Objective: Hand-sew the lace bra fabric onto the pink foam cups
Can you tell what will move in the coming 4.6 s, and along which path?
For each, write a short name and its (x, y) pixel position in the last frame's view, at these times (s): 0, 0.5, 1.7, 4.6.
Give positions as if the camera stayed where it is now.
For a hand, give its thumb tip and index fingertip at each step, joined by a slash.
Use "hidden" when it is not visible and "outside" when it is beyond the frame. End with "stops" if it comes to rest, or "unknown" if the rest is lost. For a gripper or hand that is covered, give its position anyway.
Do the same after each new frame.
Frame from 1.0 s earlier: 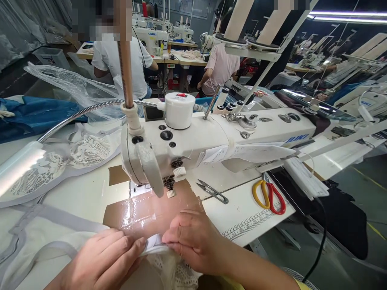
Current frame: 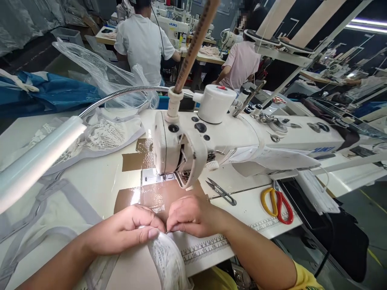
white lace bra with pink foam cups: (148, 264) (147, 266) (145, 269) (164, 239)
left hand: (158, 232)/(162, 243) (156, 235)/(159, 246) (155, 241)/(157, 253) (156, 199)/(160, 200)
right hand: (171, 231)/(169, 235) (169, 239)/(170, 240) (169, 248)/(170, 246) unknown

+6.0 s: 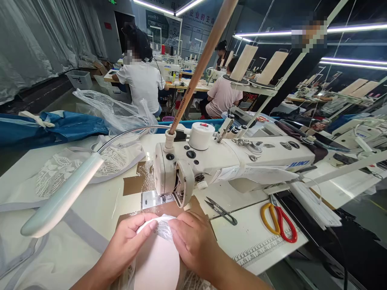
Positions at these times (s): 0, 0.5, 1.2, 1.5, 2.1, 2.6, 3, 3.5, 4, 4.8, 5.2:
left hand: (156, 219)/(163, 225) (156, 221)/(162, 227) (157, 220)/(162, 228) (157, 220)/(162, 227) (155, 218)/(159, 223) (159, 226)/(166, 220) (146, 218)/(142, 235) (155, 224)/(160, 220) (157, 221)/(159, 233) stops
right hand: (181, 228)/(170, 231) (180, 229)/(171, 233) (180, 231)/(173, 235) (180, 230)/(172, 234) (180, 232)/(175, 239) (168, 240)/(164, 247) (179, 231)/(177, 239) (179, 224)/(175, 228) (178, 228)/(172, 234) stops

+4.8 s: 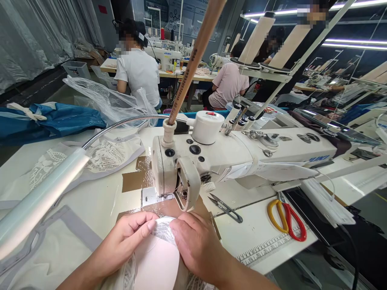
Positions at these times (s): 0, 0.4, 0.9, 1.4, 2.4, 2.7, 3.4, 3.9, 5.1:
white lace bra with pink foam cups: (157, 258) (157, 258) (157, 258) (157, 258) (156, 258) (155, 263) (165, 280) outside outside
left hand: (155, 219)/(160, 232) (155, 220)/(159, 233) (155, 221)/(158, 235) (156, 220)/(158, 235) (154, 218)/(157, 234) (153, 220)/(155, 231) (150, 264)/(154, 269) outside (155, 261)/(159, 272)
right hand: (181, 229)/(173, 233) (181, 231)/(173, 235) (181, 230)/(173, 235) (180, 233)/(174, 239) (181, 232)/(176, 239) (179, 233)/(174, 240) (176, 270)/(167, 276) outside (163, 269)/(169, 263)

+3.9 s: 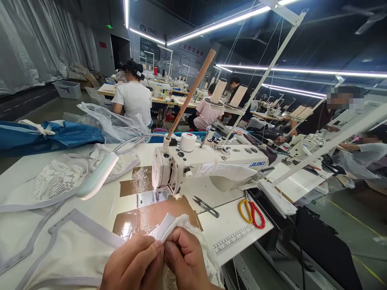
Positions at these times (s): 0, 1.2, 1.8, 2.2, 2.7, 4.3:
white lace bra with pink foam cups: (169, 246) (160, 271) (156, 269) (155, 272) (147, 271) (155, 271)
sewing needle with white thread: hidden (161, 230) (160, 226) (172, 223) (201, 216) hidden
left hand: (160, 249)/(162, 246) (155, 234)/(157, 242) (155, 230)/(152, 244) (157, 232)/(148, 247) (155, 225)/(141, 239) (154, 242)/(147, 254)
right hand: (168, 242)/(160, 252) (162, 233)/(164, 236) (162, 230)/(166, 238) (181, 205)/(181, 213) (224, 190)/(225, 195) (226, 211)/(223, 210)

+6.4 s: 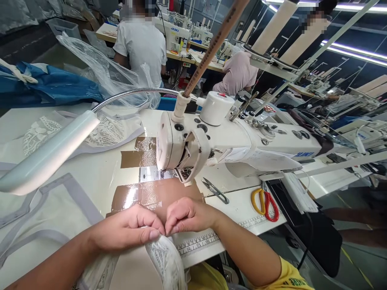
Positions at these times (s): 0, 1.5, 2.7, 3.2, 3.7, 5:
white lace bra with pink foam cups: (145, 264) (148, 265) (158, 242) (167, 238) (167, 237) (157, 230)
left hand: (158, 234)/(158, 246) (160, 235)/(155, 249) (156, 198)/(161, 202) (154, 195)/(160, 197) (155, 196)/(160, 196) (157, 194)/(159, 204)
right hand: (172, 238)/(168, 237) (169, 243)/(169, 243) (212, 275)/(201, 282) unknown

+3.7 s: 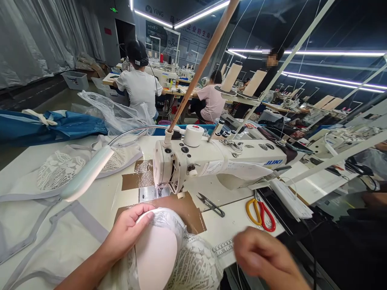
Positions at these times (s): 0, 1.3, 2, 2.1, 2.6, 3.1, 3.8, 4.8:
white lace bra with pink foam cups: (166, 252) (157, 244) stops
right hand: (243, 248)/(242, 259) (175, 218)/(174, 227) (175, 217)/(173, 226) (176, 218)/(173, 227) (175, 217)/(170, 224) (173, 219)/(170, 225) (174, 218)/(168, 222) (175, 220)/(168, 221)

